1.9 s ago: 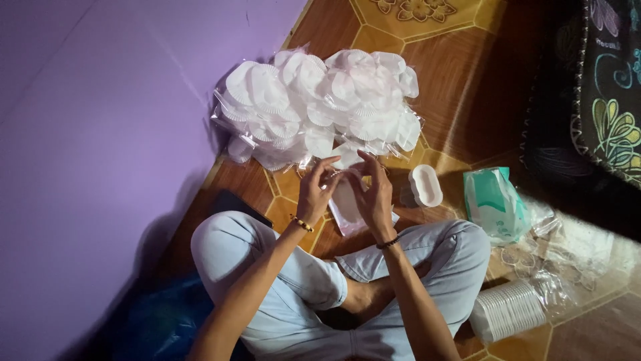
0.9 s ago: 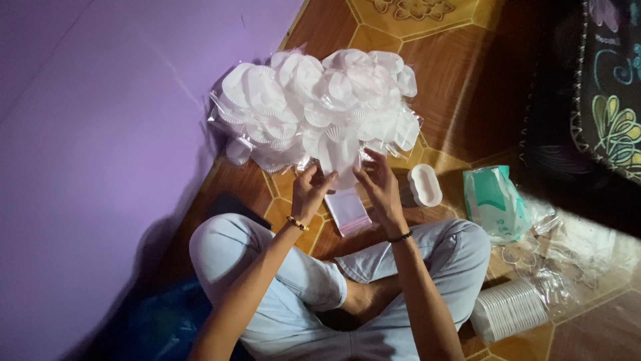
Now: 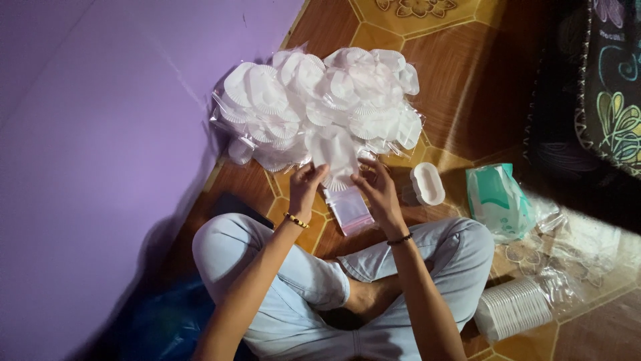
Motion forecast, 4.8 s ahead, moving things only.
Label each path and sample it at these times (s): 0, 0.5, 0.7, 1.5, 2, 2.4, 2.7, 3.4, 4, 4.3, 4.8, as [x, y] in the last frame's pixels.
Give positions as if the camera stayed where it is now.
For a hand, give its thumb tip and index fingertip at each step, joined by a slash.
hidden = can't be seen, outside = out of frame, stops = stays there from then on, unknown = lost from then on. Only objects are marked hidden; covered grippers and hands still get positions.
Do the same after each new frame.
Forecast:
white paper liner in clear bag: [335, 157] [386, 119] [411, 87] [423, 106] stops
white oval paper liner: [428, 183] [428, 183] [428, 183] [428, 183] [426, 189] [426, 190] [430, 188] [445, 181] [329, 209] [329, 203] [357, 176]
small clear plastic bag: hidden hidden hidden [345, 201] [338, 200] [339, 200] [329, 170] [327, 164] [328, 172] [330, 171] [334, 169]
left hand: [329, 166]/[324, 176] [338, 176]/[333, 164] [358, 203]/[356, 189] [344, 207]/[319, 192] [329, 208]/[320, 204] [329, 209]/[327, 213] [326, 185]/[333, 176] [315, 169]/[308, 154] [328, 172]/[319, 160] [320, 164]/[308, 145] [332, 174]/[333, 157]
right hand: [348, 178]/[357, 159] [402, 133]/[403, 126] [429, 106]/[433, 101] [441, 164]/[450, 155] [428, 192]/[442, 190] [426, 195]/[438, 191] [436, 186]/[443, 186] [457, 182]/[465, 177] [354, 196]/[341, 188] [353, 187]/[342, 178] [359, 185]/[353, 180]

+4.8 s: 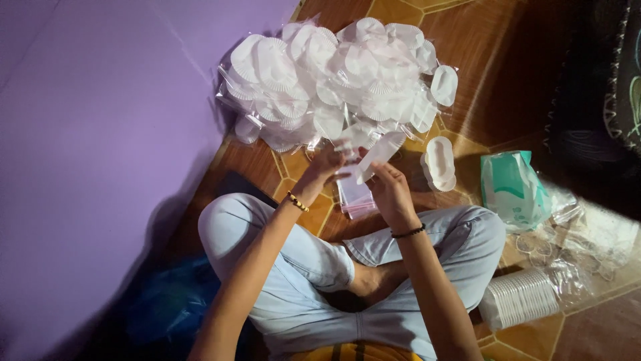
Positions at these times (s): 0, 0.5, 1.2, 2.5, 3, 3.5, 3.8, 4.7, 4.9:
white oval paper liner: [379, 156] [383, 158] [362, 166] [359, 166] [358, 170] [366, 168] [360, 177] [359, 153] [362, 152]
small clear plastic bag: [349, 150] [339, 147] [351, 144] [347, 151] [349, 159] [360, 155] [358, 166] [359, 153] [362, 152]
left hand: [347, 155]/[347, 138] [328, 144]/[320, 126] [338, 148]/[327, 125] [334, 152]/[309, 120] [335, 154]/[308, 119] [349, 163]/[320, 120] [339, 157]/[309, 121] [355, 168]/[327, 122] [350, 169]/[327, 127]
right hand: [374, 168]/[368, 162] [385, 167]/[382, 165] [377, 169]/[378, 160] [373, 169]/[372, 158] [370, 167]/[369, 151] [368, 150]/[369, 148] [355, 161]/[359, 154] [358, 150]/[365, 153] [360, 158]/[367, 152]

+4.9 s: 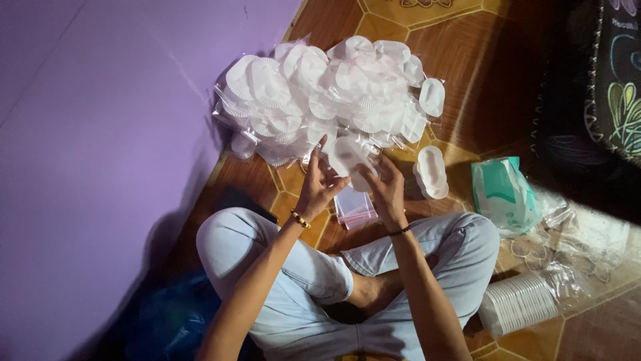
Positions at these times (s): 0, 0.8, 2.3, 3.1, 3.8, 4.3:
white oval paper liner: [355, 162] [348, 158] [349, 176] [350, 185] [350, 185] [344, 187]
small clear plastic bag: [355, 162] [348, 158] [349, 176] [351, 190] stops
left hand: [344, 180]/[320, 140] [350, 178]/[329, 139] [334, 166]/[330, 177] [334, 160]/[334, 157] [333, 160]/[330, 155] [324, 158]/[320, 158]
right hand: [352, 168]/[359, 162] [360, 169]/[367, 168] [353, 165]/[361, 147] stops

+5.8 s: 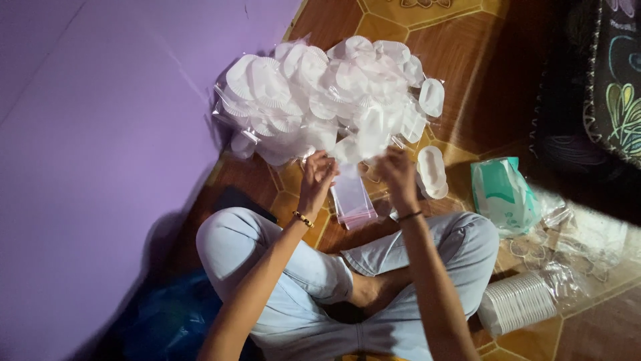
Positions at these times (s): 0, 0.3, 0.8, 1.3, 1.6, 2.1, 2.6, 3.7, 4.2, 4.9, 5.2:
white oval paper liner: [373, 132] [425, 88] [439, 118] stops
small clear plastic bag: [373, 132] [425, 88] [439, 118] stops
white oval paper liner: [432, 170] [432, 170] [432, 170] [425, 170] [422, 172] [424, 172] [430, 174] [360, 168] [387, 149] [438, 179] [445, 160]
small clear plastic bag: [352, 195] [352, 195] [346, 195] [338, 189] [334, 187] [345, 180] [335, 179] [329, 165] stops
left hand: [336, 163]/[325, 153] [342, 178]/[333, 161] [340, 209]/[327, 204] [334, 203]/[321, 178] [332, 201]/[318, 184] [341, 171]/[343, 170] [315, 148]/[311, 143] [318, 151]/[314, 148] stops
right hand: [380, 155]/[385, 148] [431, 106]/[440, 104] [439, 144]/[447, 136] [431, 180]/[449, 178] [429, 179]/[446, 178] [440, 176]/[447, 173] [440, 177]/[440, 179] [375, 157]/[377, 166] [399, 154]/[389, 162] [455, 178]/[462, 167] [460, 168]/[458, 166]

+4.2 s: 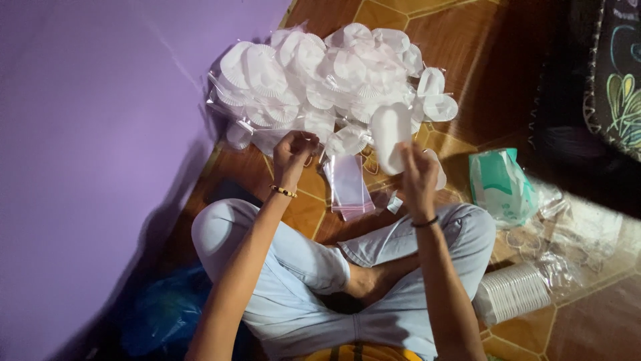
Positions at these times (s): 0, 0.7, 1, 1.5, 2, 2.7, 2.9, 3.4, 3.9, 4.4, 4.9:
white oval paper liner: [392, 137] [439, 168] [448, 149] [336, 174] [355, 148] [372, 151] [370, 151] [359, 160] [354, 162] [358, 168] [360, 172]
small clear plastic bag: [329, 160] [334, 162] [332, 159] [335, 159] [341, 151] [347, 149] [344, 141] [351, 145] [351, 146] [355, 155] [356, 162]
left hand: [320, 140]/[315, 138] [321, 140]/[316, 137] [321, 141]/[318, 140] [329, 146]/[329, 147] [354, 158]/[342, 133] [338, 157]/[324, 115] [325, 143]/[308, 111] [332, 148]/[313, 113] [338, 152]/[321, 116] [352, 167]/[348, 132] [347, 159]/[341, 131]
right hand: [403, 142]/[392, 151] [456, 167]/[464, 157] [462, 157]/[461, 156] [346, 170]/[340, 166] [361, 155]/[358, 149] [375, 155]/[369, 155] [386, 155]/[383, 158] [374, 161]/[372, 151] [366, 161]/[364, 151] [359, 156]/[366, 150] [354, 157]/[365, 149]

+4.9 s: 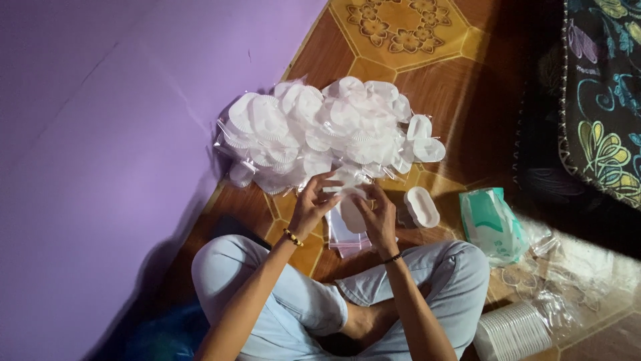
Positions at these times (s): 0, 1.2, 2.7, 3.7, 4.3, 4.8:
white oval paper liner: [354, 211] [343, 181] [348, 207] [341, 213] [346, 198] [328, 177]
small clear plastic bag: [350, 202] [343, 181] [348, 207] [342, 218] [346, 201] [329, 178]
left hand: [341, 199]/[335, 173] [338, 200]/[309, 159] [336, 193]/[335, 184] [325, 184]/[324, 190] [336, 195]/[333, 193] [326, 188]/[318, 199]
right hand: [348, 196]/[358, 189] [351, 192]/[368, 177] [353, 189]/[364, 168] [342, 191]/[358, 169] [359, 174]/[372, 161] [341, 193]/[353, 175]

